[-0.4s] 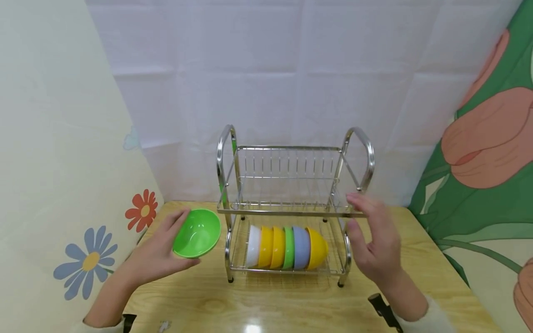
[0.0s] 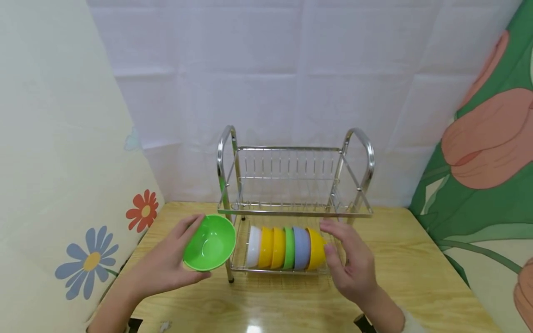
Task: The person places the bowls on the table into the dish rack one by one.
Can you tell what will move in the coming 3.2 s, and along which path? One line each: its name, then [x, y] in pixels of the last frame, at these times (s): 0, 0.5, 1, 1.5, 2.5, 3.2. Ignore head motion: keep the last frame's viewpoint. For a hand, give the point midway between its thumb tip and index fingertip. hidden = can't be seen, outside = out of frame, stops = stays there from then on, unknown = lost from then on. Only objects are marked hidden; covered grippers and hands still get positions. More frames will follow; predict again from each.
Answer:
green plastic bowl: [210, 242] [238, 252] [267, 253] [276, 251] [303, 250] [328, 241]
left hand: [208, 247] [237, 254] [265, 256] [277, 255] [284, 260] [232, 180]
right hand: [329, 237] [302, 242] [299, 240] [298, 237] [315, 230] [332, 220]

